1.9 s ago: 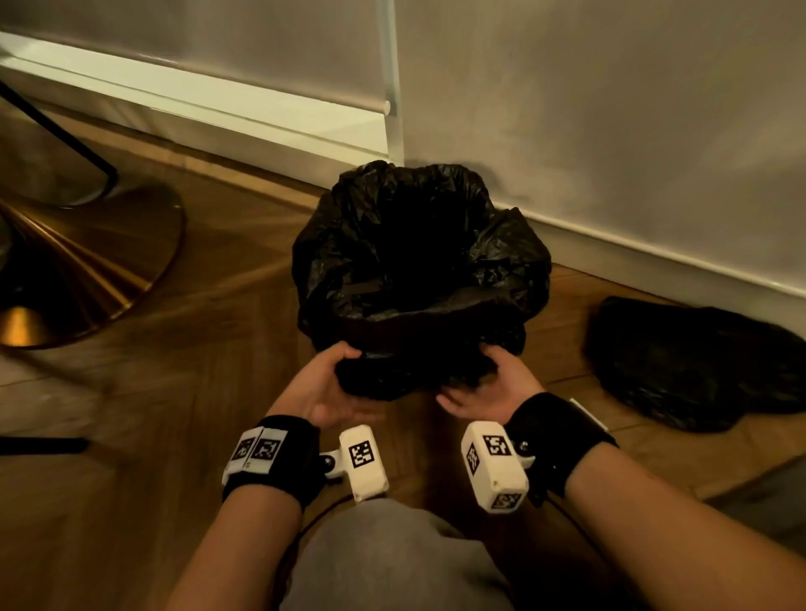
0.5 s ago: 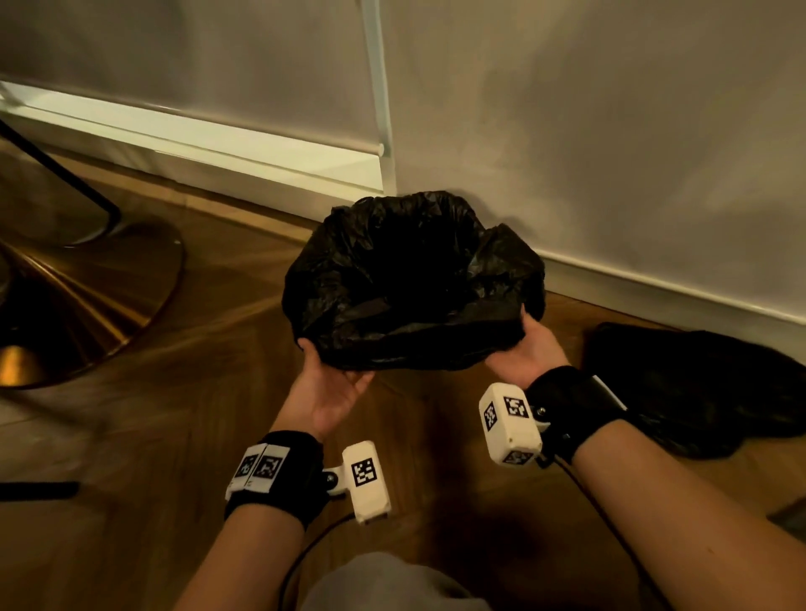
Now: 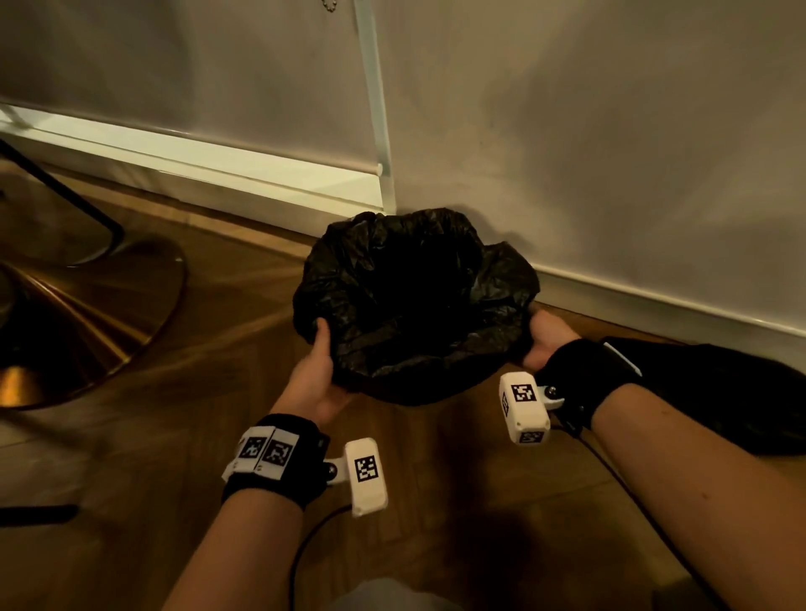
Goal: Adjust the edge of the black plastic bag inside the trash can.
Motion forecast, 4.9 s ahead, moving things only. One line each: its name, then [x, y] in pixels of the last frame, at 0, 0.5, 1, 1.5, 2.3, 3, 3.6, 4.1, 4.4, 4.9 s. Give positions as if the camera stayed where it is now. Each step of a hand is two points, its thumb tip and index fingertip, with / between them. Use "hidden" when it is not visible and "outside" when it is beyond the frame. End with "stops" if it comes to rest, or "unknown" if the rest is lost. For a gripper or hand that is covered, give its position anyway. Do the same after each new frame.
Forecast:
trash can lined with a black plastic bag: [416, 305] [414, 312] [411, 319] [393, 293] [398, 290] [408, 303] [417, 290] [412, 289] [407, 282] [408, 280]
left hand: [323, 316]/[350, 328] [335, 310]/[349, 332] [348, 315]/[354, 337] [357, 326]/[356, 332] [365, 346]/[374, 344] [373, 328]/[386, 334] [347, 335]/[367, 334] [344, 329]/[402, 335] [336, 335]/[356, 331] [339, 334]/[312, 336]
right hand: [517, 300]/[491, 301] [492, 283]/[475, 302] [490, 280]/[467, 297] [478, 310]/[458, 315] [478, 261]/[486, 266] [498, 303]/[542, 318] [511, 319]/[489, 311] [507, 316]/[483, 308] [506, 318]/[491, 319] [519, 314]/[526, 289]

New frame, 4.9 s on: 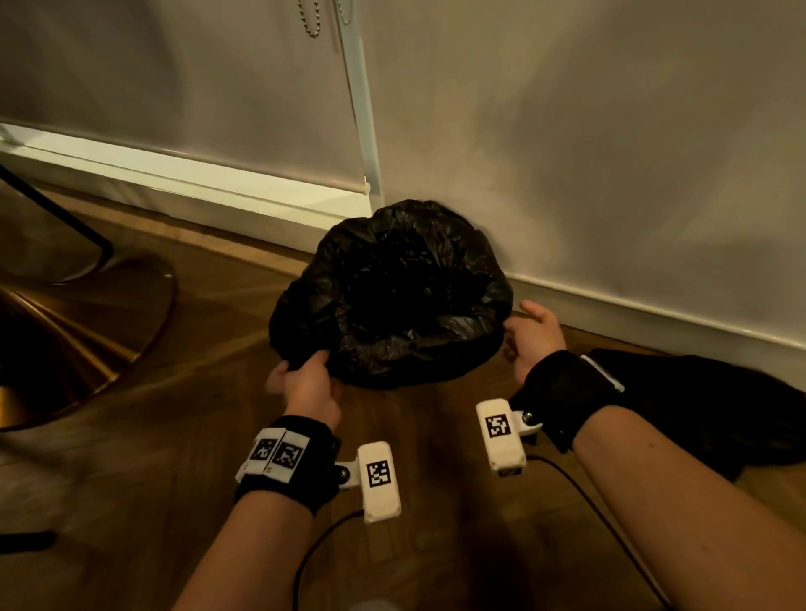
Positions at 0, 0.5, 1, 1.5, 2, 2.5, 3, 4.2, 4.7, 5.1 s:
trash can lined with a black plastic bag: [397, 295] [399, 304] [399, 324] [396, 326] [414, 308] [424, 308] [432, 303] [418, 300] [411, 304] [432, 347]
left hand: [328, 350]/[301, 352] [353, 329]/[327, 316] [329, 340]/[345, 349] [356, 346]/[366, 346] [367, 345]/[382, 341] [363, 337]/[399, 336] [335, 328]/[376, 323] [344, 301]/[365, 317] [386, 317]/[367, 311] [372, 338]/[376, 301]
right hand: [507, 328]/[514, 303] [481, 330]/[478, 325] [474, 314]/[485, 321] [485, 298]/[539, 282] [482, 342]/[485, 331] [478, 347]/[476, 354] [495, 358]/[480, 356] [496, 314]/[500, 303] [477, 328]/[491, 312] [458, 351]/[449, 371]

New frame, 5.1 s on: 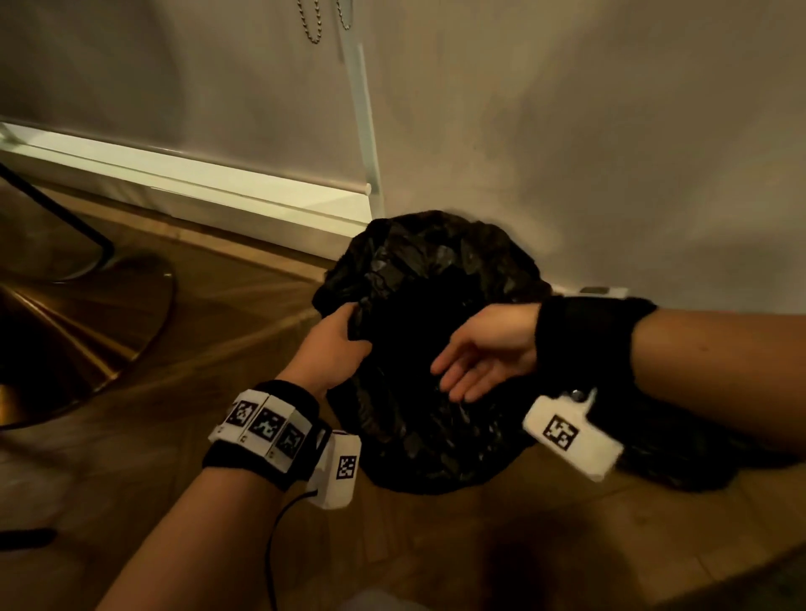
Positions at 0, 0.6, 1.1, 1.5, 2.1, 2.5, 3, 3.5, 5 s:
trash can lined with a black plastic bag: [428, 350] [435, 381] [423, 350] [423, 368] [414, 348] [423, 385] [419, 405] [425, 427] [439, 455]
left hand: [369, 342]/[374, 305] [337, 358]/[356, 377] [337, 316]/[349, 325] [318, 332]/[348, 340] [325, 327]/[329, 322] [346, 356]/[354, 343] [343, 349]/[362, 352] [350, 360]/[362, 369] [394, 356]/[396, 386]
right hand: [454, 355]/[445, 375] [522, 321]/[524, 356] [477, 313]/[467, 333] [501, 327]/[483, 349] [491, 315]/[471, 313] [479, 339]/[463, 344] [454, 312]/[441, 329] [467, 336]/[448, 299] [440, 347]/[430, 345]

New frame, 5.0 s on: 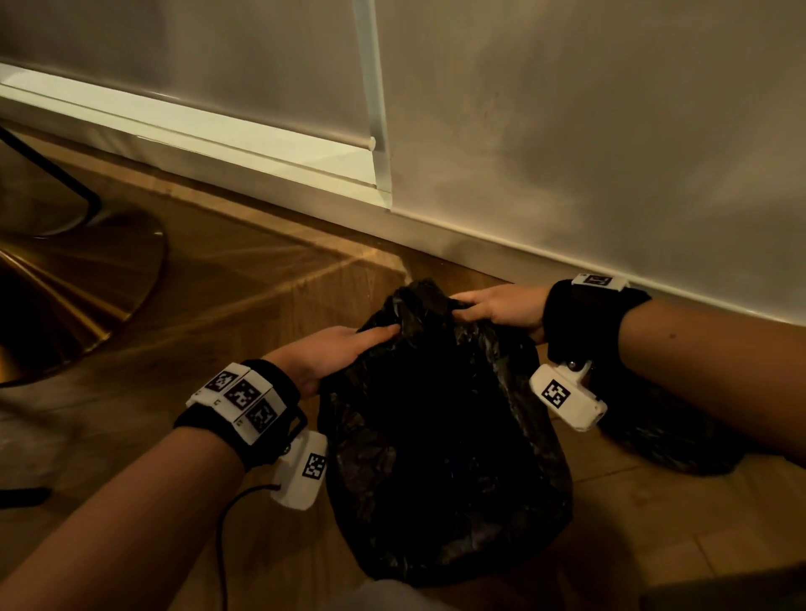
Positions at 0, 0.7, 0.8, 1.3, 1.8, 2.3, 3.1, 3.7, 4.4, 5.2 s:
trash can lined with a black plastic bag: [442, 435] [438, 430] [438, 429] [440, 429] [442, 434] [446, 440] [447, 441] [448, 434] [454, 440] [448, 398]
left hand: [398, 330]/[399, 361] [379, 327]/[389, 348] [382, 325]/[389, 351] [388, 329]/[402, 337] [372, 345]/[379, 360] [414, 312]/[419, 346] [400, 319]/[408, 343] [392, 327]/[396, 345] [422, 320]/[428, 327] [392, 334]/[408, 307]
right hand: [447, 321]/[436, 318] [455, 318]/[445, 339] [452, 319]/[442, 341] [462, 331]/[455, 345] [433, 296]/[427, 318] [446, 321]/[452, 347] [475, 335]/[482, 364] [486, 321]/[473, 346] [455, 327]/[456, 362] [451, 324]/[453, 343]

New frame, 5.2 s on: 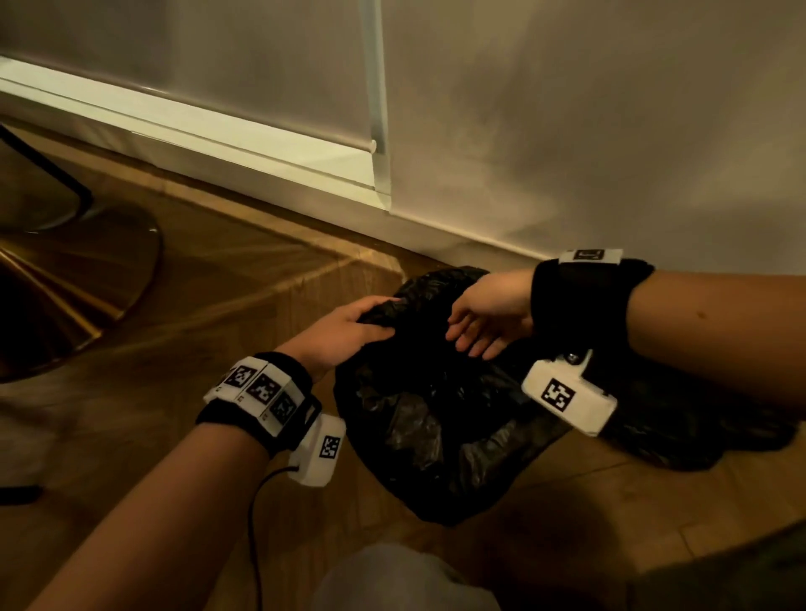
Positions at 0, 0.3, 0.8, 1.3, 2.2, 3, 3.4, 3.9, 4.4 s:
trash can lined with a black plastic bag: [446, 393] [449, 398] [454, 404] [460, 408] [448, 390] [446, 401] [444, 393] [412, 325] [407, 325]
left hand: [392, 331]/[407, 306] [395, 332]/[413, 306] [397, 335]/[415, 308] [400, 334]/[419, 309] [392, 317]/[411, 288] [392, 307]/[404, 285] [387, 374]/[353, 303] [353, 299]/[321, 259] [346, 400]/[375, 406]
right hand: [449, 322]/[451, 341] [411, 349]/[412, 361] [443, 354]/[430, 383] [443, 368]/[438, 377] [447, 370]/[441, 379] [466, 315]/[450, 307] [500, 338]/[513, 284] [480, 301]/[463, 296] [497, 337]/[465, 356]

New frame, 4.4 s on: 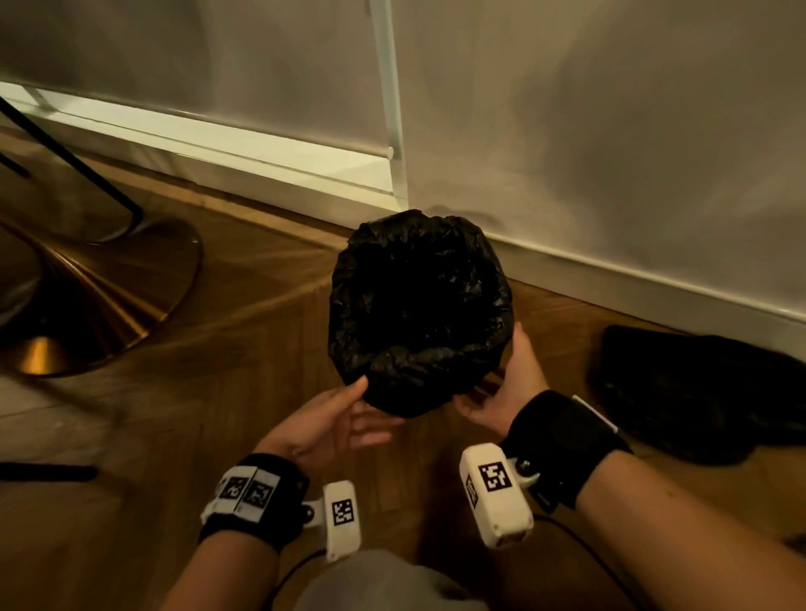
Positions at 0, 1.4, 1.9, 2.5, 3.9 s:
trash can lined with a black plastic bag: [421, 311] [417, 300] [419, 298] [381, 246] [260, 179]
left hand: [364, 380]/[391, 388] [346, 331]/[345, 309] [350, 306]/[352, 305] [306, 279]/[300, 279] [192, 186]/[200, 194]
right hand: [505, 321]/[477, 342] [487, 284]/[479, 279] [481, 273]/[488, 266] [461, 231]/[467, 217] [315, 185]/[322, 177]

